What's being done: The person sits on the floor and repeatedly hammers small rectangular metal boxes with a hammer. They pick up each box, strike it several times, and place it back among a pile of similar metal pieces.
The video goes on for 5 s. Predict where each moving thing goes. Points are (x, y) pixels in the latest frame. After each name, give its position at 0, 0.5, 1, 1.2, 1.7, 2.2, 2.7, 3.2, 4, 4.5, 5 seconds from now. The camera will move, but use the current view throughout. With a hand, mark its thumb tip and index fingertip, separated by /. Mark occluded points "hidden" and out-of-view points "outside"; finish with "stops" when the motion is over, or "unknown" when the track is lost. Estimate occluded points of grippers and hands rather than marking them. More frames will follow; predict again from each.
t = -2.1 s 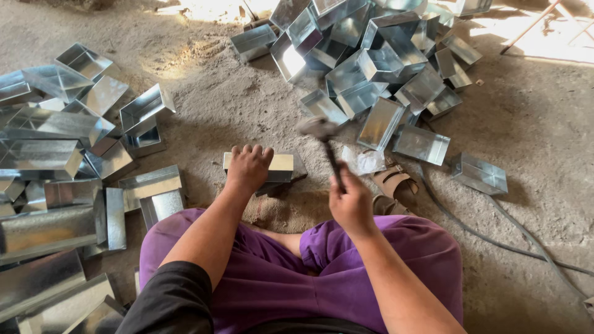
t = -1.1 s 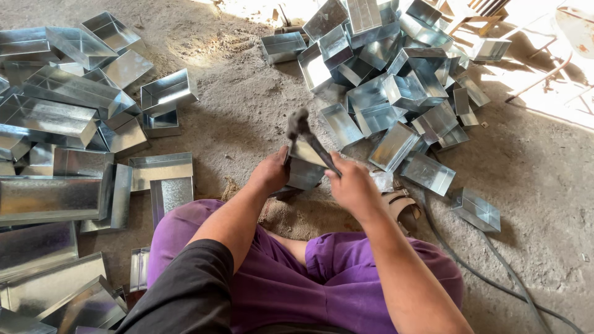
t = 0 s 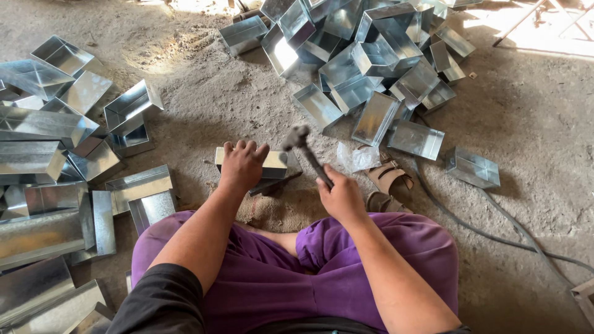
ball-peen hammer: (310, 157) (329, 154) (328, 157) (432, 149) (311, 159) (322, 157) (335, 160) (382, 146) (412, 135) (302, 129) (364, 146)
small rectangular metal box: (260, 163) (258, 166) (257, 177) (246, 181) (244, 180) (259, 177) (267, 163) (265, 166) (285, 162) (284, 166) (262, 165)
left hand: (258, 159)/(263, 150) (269, 182)/(251, 142) (261, 194)/(250, 147) (252, 170)/(226, 157) (249, 173)/(229, 157) (247, 185)/(259, 144) (240, 154)/(253, 143) (267, 164)/(271, 155) (267, 157)/(263, 142) (268, 160)/(267, 154) (260, 161)/(271, 150)
right hand: (319, 181)/(323, 165) (332, 177)/(332, 164) (333, 179)/(333, 171) (387, 172)/(393, 162) (318, 182)/(321, 169) (323, 181)/(324, 184) (333, 180)/(333, 182) (371, 171)/(375, 160) (390, 161)/(387, 158) (317, 157)/(317, 138) (354, 169)/(359, 157)

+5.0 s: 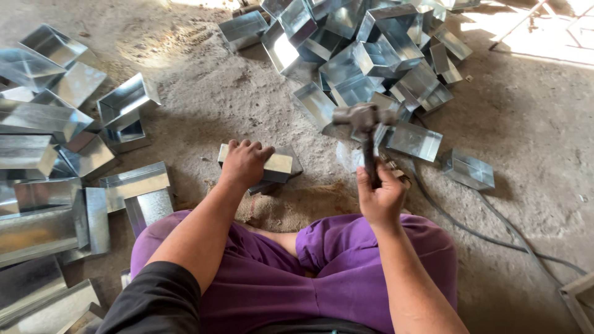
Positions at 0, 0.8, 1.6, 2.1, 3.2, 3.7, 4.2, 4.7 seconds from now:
ball-peen hammer: (368, 147) (327, 161) (376, 150) (309, 161) (330, 160) (328, 161) (302, 221) (305, 224)
small rectangular metal box: (262, 163) (259, 170) (249, 178) (240, 176) (271, 147) (269, 140) (268, 173) (383, 17)
left hand: (260, 159)/(271, 148) (252, 152)/(258, 148) (254, 179)/(235, 149) (246, 170)/(229, 154) (274, 178)/(248, 128) (269, 171)/(244, 124) (270, 197)/(267, 146) (377, 23)/outside
right hand: (357, 169)/(362, 157) (331, 179)/(337, 167) (364, 175)/(364, 169) (315, 182)/(319, 169) (334, 182)/(335, 171) (332, 185)/(333, 181) (305, 226)/(309, 234) (305, 230)/(309, 236)

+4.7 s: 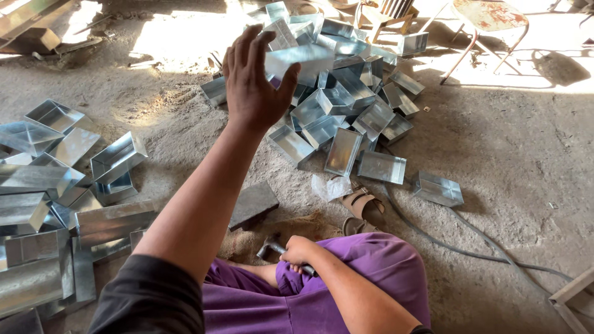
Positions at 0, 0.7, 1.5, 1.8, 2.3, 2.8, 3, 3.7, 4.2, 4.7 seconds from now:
ball-peen hammer: (281, 251) (289, 247) (304, 209) (312, 162) (286, 180) (323, 169) (279, 190) (302, 163) (307, 147) (299, 167)
small rectangular metal box: (299, 63) (252, 165) stops
small rectangular metal box: (115, 223) (108, 220) (197, 181) (228, 191) (227, 192) (226, 190) (222, 190) (228, 189) (255, 190) (253, 186)
left hand: (295, 67)/(272, 37) (150, 212)/(138, 192) (212, 185)/(200, 178) (236, 187)/(240, 179) (234, 185)/(236, 182) (233, 185)/(237, 180) (232, 184)/(235, 177) (238, 180)/(238, 177) (245, 187)/(243, 179) (239, 182)/(241, 177)
right hand: (281, 257)/(286, 262) (286, 253)/(292, 260) (304, 220)/(304, 214) (309, 195)/(319, 172) (293, 206)/(297, 186) (307, 194)/(311, 180) (281, 209)/(283, 193) (299, 192)/(306, 173) (294, 169)/(296, 157) (297, 191)/(300, 179)

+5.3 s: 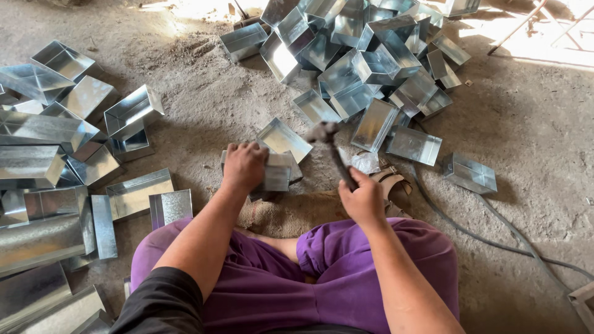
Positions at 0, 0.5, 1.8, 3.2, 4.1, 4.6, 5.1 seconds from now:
ball-peen hammer: (336, 158) (318, 172) (311, 172) (347, 171) (319, 161) (487, 186) (298, 159)
small rectangular metal box: (262, 172) (262, 165) (246, 179) (243, 165) (250, 164) (293, 168) (290, 176)
left hand: (263, 157)/(263, 156) (269, 194)/(257, 140) (255, 175)/(239, 166) (255, 160)/(263, 151) (261, 162)/(265, 157) (275, 162)/(277, 149) (276, 168)/(277, 150)
right hand: (341, 182)/(342, 172) (331, 190)/(331, 182) (321, 197)/(327, 185) (338, 190)/(339, 183) (323, 188)/(327, 177) (456, 172)/(468, 173) (317, 181)/(318, 163)

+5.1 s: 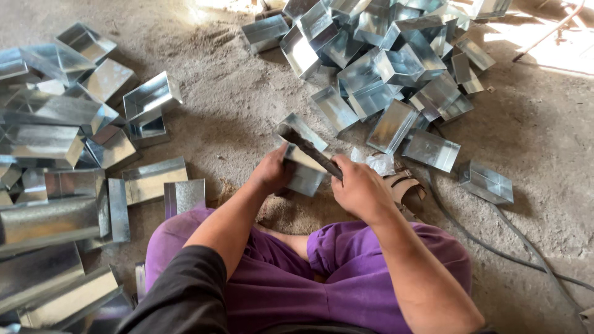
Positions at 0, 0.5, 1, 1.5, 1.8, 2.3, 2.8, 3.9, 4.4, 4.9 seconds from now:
ball-peen hammer: (314, 154) (384, 151) (365, 157) (478, 204) (447, 207) (332, 176) (419, 150) (347, 171) (342, 166) (321, 179)
small rectangular metal box: (303, 171) (270, 162) (279, 172) (277, 175) (263, 181) (263, 176) (283, 145) (265, 164) (270, 164) (274, 170)
left hand: (289, 162)/(290, 144) (281, 159)/(287, 152) (281, 159)/(280, 153) (282, 192)/(271, 144) (265, 170)/(249, 157) (268, 168)/(251, 152) (290, 176)/(263, 127) (265, 189)/(262, 138) (280, 193)/(269, 138) (280, 198)/(278, 145)
right hand: (331, 177)/(333, 159) (371, 178)/(374, 175) (358, 184)/(359, 181) (430, 189)/(439, 190) (402, 192)/(405, 200) (336, 197)/(339, 187) (392, 170)/(393, 174) (344, 195)/(344, 190) (346, 191)/(345, 186) (333, 198)/(335, 190)

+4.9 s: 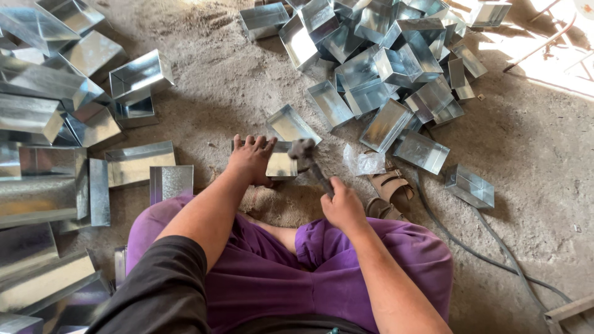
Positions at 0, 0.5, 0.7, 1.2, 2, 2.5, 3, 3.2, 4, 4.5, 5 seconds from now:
ball-peen hammer: (316, 173) (315, 163) (344, 156) (370, 146) (347, 156) (317, 163) (344, 188) (322, 202) (309, 214) (306, 213) (317, 203)
small rectangular metal box: (269, 160) (276, 166) (285, 164) (296, 158) (271, 158) (271, 161) (267, 158) (267, 158) (298, 164) outside outside
left hand: (273, 189)/(274, 135) (272, 193)/(281, 142) (282, 190)/(283, 137) (291, 187)/(283, 132) (272, 188)/(276, 135) (263, 186)/(279, 137) (223, 99)/(191, 79) (256, 117)/(224, 87) (301, 180)/(308, 150) (296, 118)/(285, 81) (146, 188)/(130, 174)
right hand: (327, 192)/(329, 184) (322, 185)/(328, 176) (336, 181)/(339, 176) (363, 170)/(365, 164) (349, 179)/(354, 163) (326, 186)/(330, 171) (340, 197)/(340, 201) (325, 210)/(323, 215) (310, 224)/(312, 204) (307, 225)/(308, 205) (320, 213)/(321, 194)

